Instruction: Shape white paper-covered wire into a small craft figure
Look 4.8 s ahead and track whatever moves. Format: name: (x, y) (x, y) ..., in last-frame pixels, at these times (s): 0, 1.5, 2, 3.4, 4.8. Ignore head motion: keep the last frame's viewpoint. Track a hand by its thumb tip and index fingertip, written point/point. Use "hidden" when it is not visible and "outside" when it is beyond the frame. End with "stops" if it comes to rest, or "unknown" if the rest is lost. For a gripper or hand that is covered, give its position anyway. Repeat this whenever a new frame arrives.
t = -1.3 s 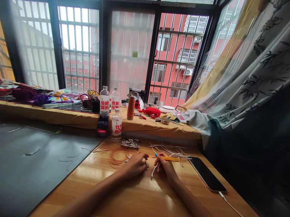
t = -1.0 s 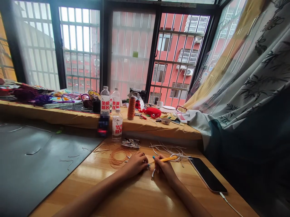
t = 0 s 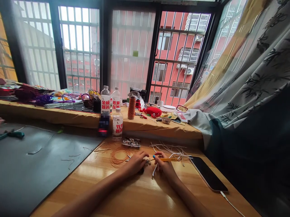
yellow tweezers: (164, 160) (179, 159) (180, 162) (163, 160) (159, 164)
left hand: (144, 160)/(149, 157) (146, 162)/(149, 159) (146, 162)/(149, 159) (147, 163)/(149, 162) (147, 166)/(150, 167)
right hand: (155, 155)/(155, 155) (180, 153)/(183, 154) (183, 157)/(186, 156) (153, 157)/(154, 158) (152, 159)/(150, 159)

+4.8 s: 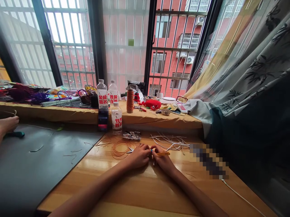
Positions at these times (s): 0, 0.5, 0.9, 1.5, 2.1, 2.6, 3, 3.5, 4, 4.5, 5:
yellow tweezers: (160, 154) (163, 157) (165, 155) (164, 155) (164, 156) (163, 156) (164, 156) (164, 157) (163, 164) (160, 169) (159, 170)
left hand: (148, 157)/(151, 157) (148, 154)/(152, 152) (148, 149)/(150, 149) (147, 147)/(147, 147) (149, 149)/(149, 148) (149, 149)/(150, 150) (142, 149)/(143, 147) (143, 151)/(143, 152) (144, 151)/(144, 152) (143, 148)/(143, 150) (144, 147)/(148, 138)
right hand: (153, 150)/(151, 150) (154, 150)/(151, 149) (154, 149)/(156, 151) (154, 149)/(153, 148) (155, 149)/(154, 150) (155, 148)/(155, 149) (156, 149)/(155, 147) (156, 148)/(155, 146) (154, 153)/(151, 152) (151, 158)/(147, 156) (150, 157)/(146, 154)

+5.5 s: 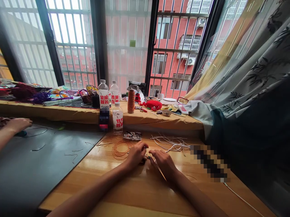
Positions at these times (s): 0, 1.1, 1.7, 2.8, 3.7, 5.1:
yellow tweezers: (158, 168) (169, 151) (168, 151) stops
left hand: (145, 148)/(149, 149) (150, 152)/(152, 143) (152, 155)/(153, 142) (147, 153)/(152, 143) (148, 152)/(148, 151) (147, 155)/(152, 148)
right hand: (152, 157)/(149, 154) (160, 146)/(159, 146) (160, 146)/(159, 146) (159, 149)/(158, 138) (160, 150)/(156, 141) (158, 147)/(157, 147)

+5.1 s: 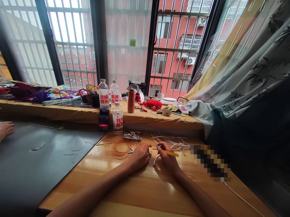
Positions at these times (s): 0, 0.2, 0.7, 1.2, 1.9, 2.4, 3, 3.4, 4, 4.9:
yellow tweezers: (167, 152) (165, 153) (164, 155) (164, 156) (163, 160) (161, 162) (162, 162) (160, 165) (160, 166) (164, 158)
left hand: (147, 154)/(152, 148) (147, 154)/(152, 146) (149, 152)/(152, 145) (150, 151)/(150, 153) (149, 152)/(148, 156) (149, 153)/(148, 157) (146, 149)/(147, 154) (146, 151)/(147, 156) stops
right hand: (158, 147)/(157, 146) (157, 148)/(156, 148) (157, 149)/(155, 148) (157, 149)/(155, 148) (156, 152)/(153, 151) (154, 154)/(151, 154) (155, 153)/(150, 147) (156, 155)/(152, 151) (154, 156)/(152, 154) (155, 153)/(152, 154)

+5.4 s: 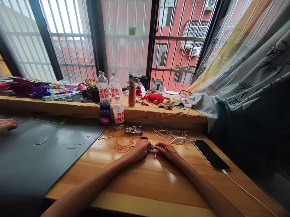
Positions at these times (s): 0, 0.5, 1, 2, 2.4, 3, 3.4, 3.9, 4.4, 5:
yellow tweezers: (165, 149) (166, 148) (166, 145) (169, 144) (168, 145) (167, 146) (168, 146) (164, 149) (168, 146) (167, 146)
left hand: (149, 146)/(150, 150) (152, 148)/(152, 149) (151, 147)/(152, 147) (151, 148)/(154, 149) (152, 149)/(154, 150) stops
right hand: (156, 147)/(155, 149) (156, 149)/(157, 151) (159, 142)/(157, 139) (159, 144)/(158, 143) (159, 145)/(158, 143) (158, 146)/(156, 145) (159, 146)/(157, 145) (156, 146)/(154, 145) (160, 146)/(159, 144) (159, 147)/(157, 145)

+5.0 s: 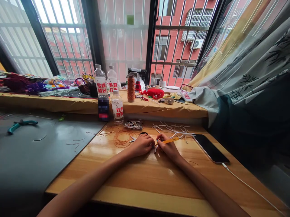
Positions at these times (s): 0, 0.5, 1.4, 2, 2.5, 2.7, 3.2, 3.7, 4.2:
yellow tweezers: (168, 141) (167, 142) (167, 140) (168, 143) (165, 145) (161, 148) (148, 153) stops
small white wire figure: hidden hidden (155, 143) (152, 140) (132, 120) hidden hidden hidden hidden
left hand: (153, 146)/(154, 146) (152, 146)/(154, 147) (153, 148)/(155, 147) (150, 138)/(152, 137) (131, 123)/(132, 121) (127, 122)/(131, 120) (130, 124)/(132, 123) (132, 126)/(135, 124) (133, 128)/(137, 126)
right hand: (159, 142)/(158, 140) (158, 143)/(157, 141) (157, 141)/(156, 139) (160, 138)/(158, 132) (156, 139)/(157, 132) (155, 141)/(155, 139) (165, 142)/(157, 136) (166, 139)/(163, 140) (163, 138)/(163, 140)

